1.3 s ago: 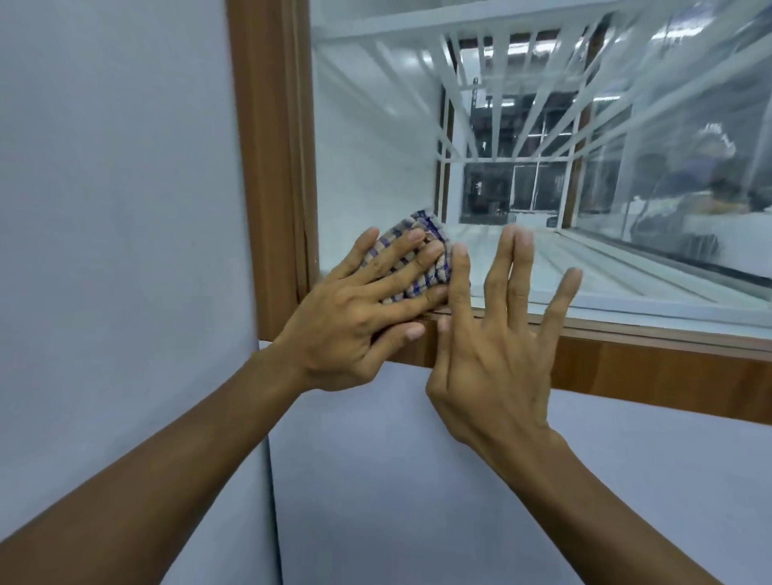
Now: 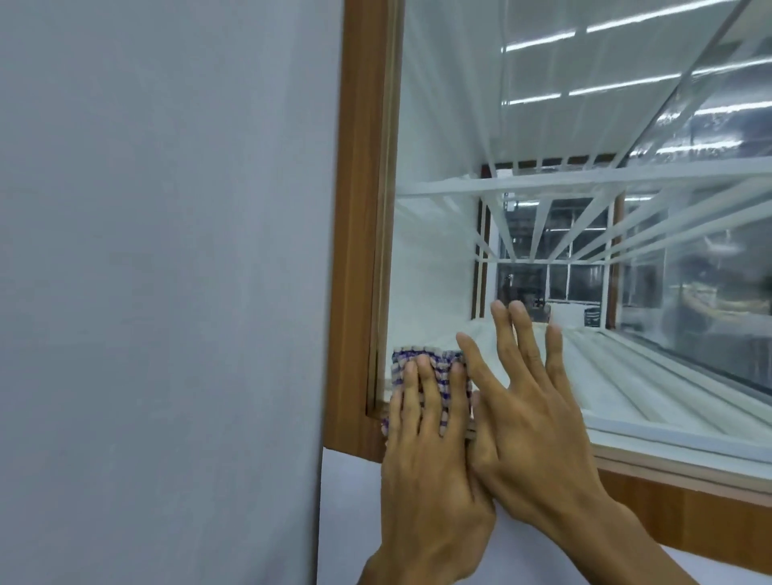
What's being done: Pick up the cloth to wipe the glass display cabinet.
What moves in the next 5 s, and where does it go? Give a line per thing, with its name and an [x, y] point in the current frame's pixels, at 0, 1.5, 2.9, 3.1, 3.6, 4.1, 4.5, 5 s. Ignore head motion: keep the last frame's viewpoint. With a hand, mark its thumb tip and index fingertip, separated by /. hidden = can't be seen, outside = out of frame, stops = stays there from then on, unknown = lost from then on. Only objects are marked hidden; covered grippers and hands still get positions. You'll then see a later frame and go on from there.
blue and white checkered cloth: [426, 388] outside outside outside outside outside outside outside
left hand: [475, 431]/[456, 365] outside outside outside outside outside outside outside
right hand: [476, 392]/[465, 325] outside outside outside outside outside outside outside

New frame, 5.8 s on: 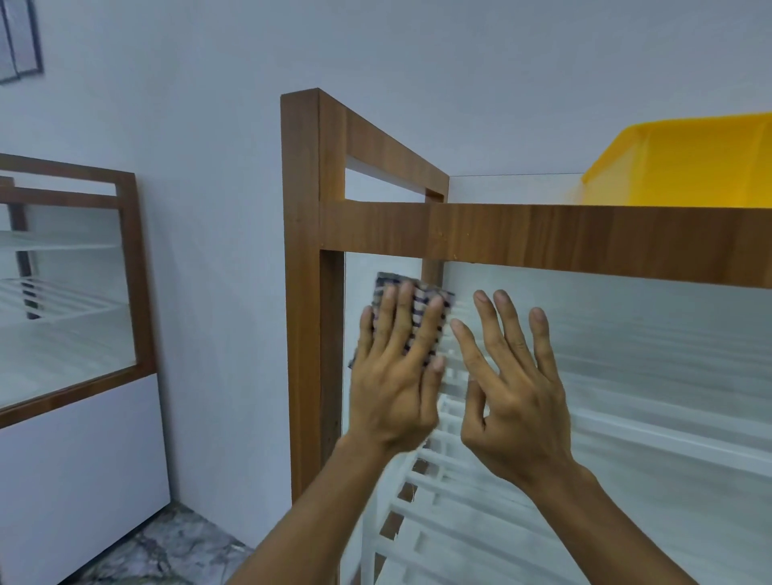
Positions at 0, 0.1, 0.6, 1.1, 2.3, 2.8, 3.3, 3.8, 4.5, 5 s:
blue and white checkered cloth: [407, 323] [366, 302] [469, 313] [527, 324] outside [633, 376] [391, 325] [439, 362] [748, 416] outside
left hand: [437, 347]/[423, 292] [401, 307]/[367, 262] [506, 342]/[500, 277] [562, 344]/[555, 286] outside [683, 409]/[676, 342] [424, 343]/[410, 294] [483, 378]/[466, 326] outside outside
right hand: [478, 358]/[464, 312] [475, 362]/[463, 310] [535, 353]/[538, 297] [677, 370]/[684, 298] outside [719, 407]/[742, 336] [432, 343]/[453, 289] [557, 414]/[591, 366] outside outside

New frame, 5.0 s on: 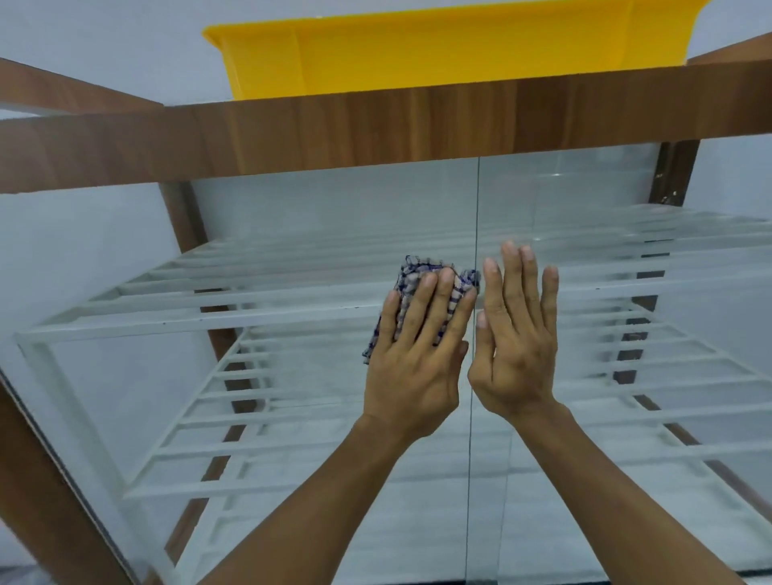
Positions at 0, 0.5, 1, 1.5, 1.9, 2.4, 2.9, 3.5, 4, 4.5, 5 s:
blue and white checkered cloth: [425, 309] [222, 319] [55, 335] [60, 364] [228, 352] [343, 376] [408, 388] [206, 413] [61, 438] [188, 434] [307, 414]
left hand: [456, 334]/[459, 283] [260, 337]/[243, 288] [105, 350]/[64, 303] [110, 366]/[60, 324] [276, 367]/[252, 321] [382, 392]/[381, 357] [447, 415]/[455, 377] [247, 423]/[225, 389] [100, 436]/[51, 408] [229, 436]/[190, 410] [342, 424]/[328, 392]
right hand: [491, 302]/[503, 254] [276, 332]/[280, 283] [137, 333]/[134, 279] [160, 367]/[140, 321] [307, 378]/[309, 320] [433, 369]/[444, 325] [468, 394]/[492, 361] [261, 411]/[271, 365] [161, 433]/[148, 393] [278, 437]/[283, 392] [387, 440]/[386, 397]

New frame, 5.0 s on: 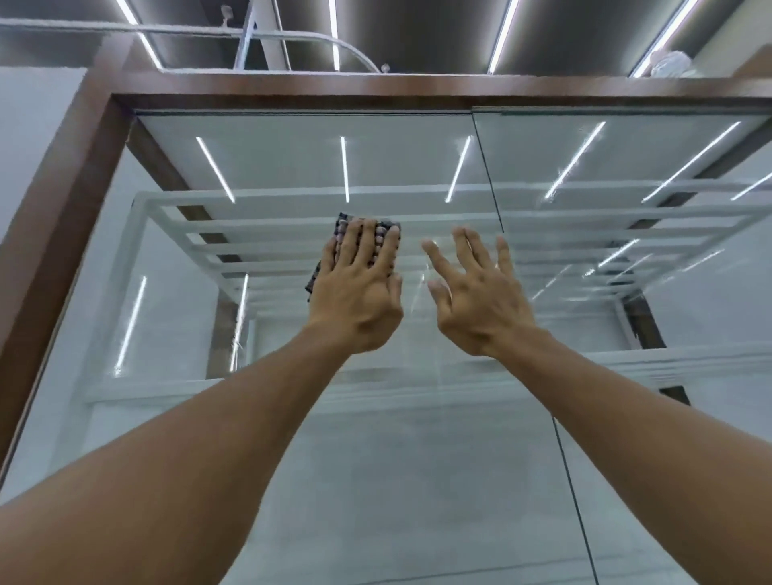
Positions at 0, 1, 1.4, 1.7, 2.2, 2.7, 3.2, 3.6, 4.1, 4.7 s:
blue and white checkered cloth: [358, 257] [350, 295] [198, 307] [82, 334] [270, 322] [432, 309] [471, 337] [332, 346] [118, 373] [228, 368]
left hand: [391, 266]/[384, 218] [387, 311]/[383, 261] [236, 317]/[231, 266] [123, 339]/[108, 285] [307, 338]/[306, 283] [468, 334]/[468, 278] [511, 372]/[516, 316] [366, 372]/[367, 314] [159, 387]/[150, 327] [270, 381]/[257, 321]
right hand: [437, 275]/[432, 233] [398, 299]/[407, 254] [248, 321]/[263, 267] [224, 327]/[237, 273] [333, 330]/[338, 276] [488, 323]/[491, 271] [529, 335]/[532, 284] [391, 359]/[402, 305] [163, 390]/[186, 326] [324, 387]/[330, 334]

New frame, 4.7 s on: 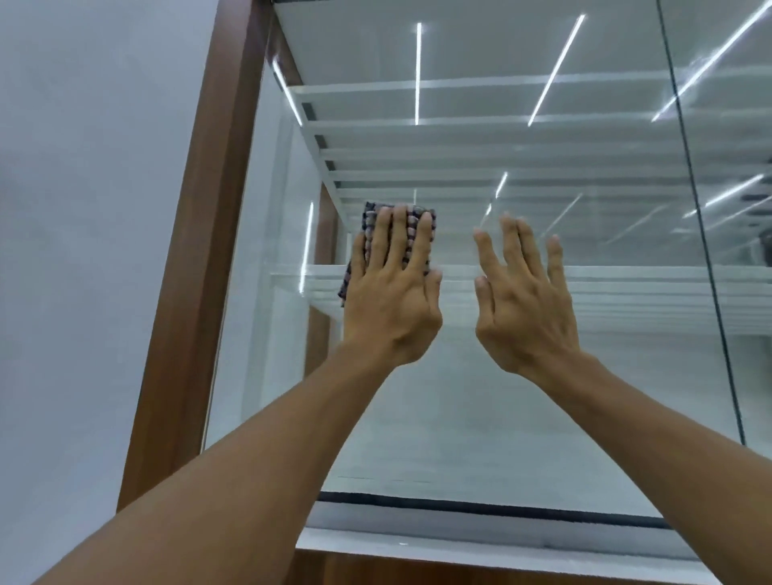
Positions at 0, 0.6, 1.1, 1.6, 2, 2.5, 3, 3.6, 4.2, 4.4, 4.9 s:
blue and white checkered cloth: [392, 252] [518, 243] [654, 281] [504, 286] [352, 285] [268, 326] [398, 302] [619, 317] [569, 381] [498, 372] [280, 350]
left hand: [431, 266]/[418, 210] [560, 265]/[549, 205] [705, 318]/[703, 255] [543, 316]/[541, 259] [385, 309]/[374, 253] [308, 335]/[287, 282] [440, 319]/[423, 262] [662, 351]/[660, 285] [613, 419]/[612, 354] [536, 409]/[536, 345] [314, 371]/[302, 313]
right hand: [483, 275]/[482, 228] [619, 274]/[621, 217] [734, 300]/[746, 247] [561, 297]/[574, 246] [399, 298]/[408, 244] [368, 305]/[375, 251] [467, 332]/[470, 275] [728, 400]/[752, 332] [632, 401]/[643, 342] [564, 395]/[577, 333] [382, 382]/[389, 320]

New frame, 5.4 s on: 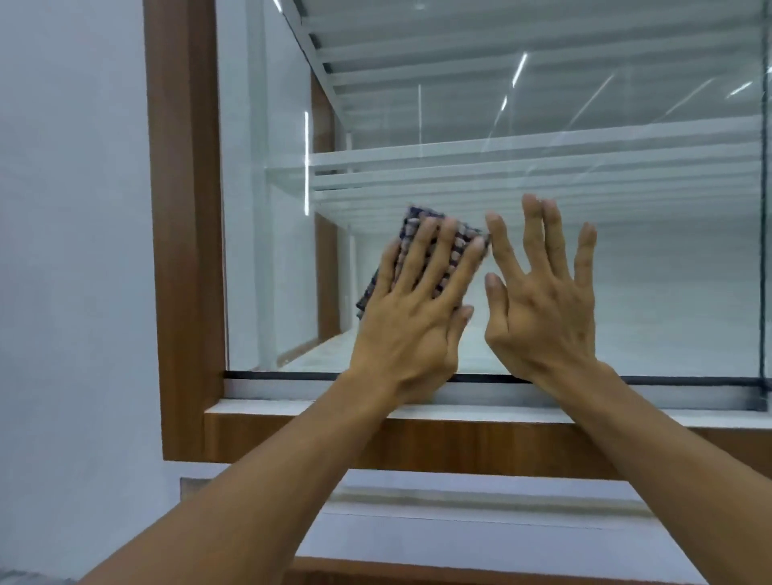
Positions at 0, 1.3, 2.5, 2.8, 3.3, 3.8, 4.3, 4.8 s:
blue and white checkered cloth: [426, 264] [593, 339] [269, 290] [272, 298] outside outside outside outside
left hand: [463, 300]/[463, 237] [598, 386]/[655, 359] [304, 304]/[284, 247] [318, 299]/[265, 253] outside outside outside outside
right hand: [495, 269]/[505, 207] [637, 385]/[680, 327] [359, 328]/[354, 263] [371, 322]/[358, 252] outside outside outside outside

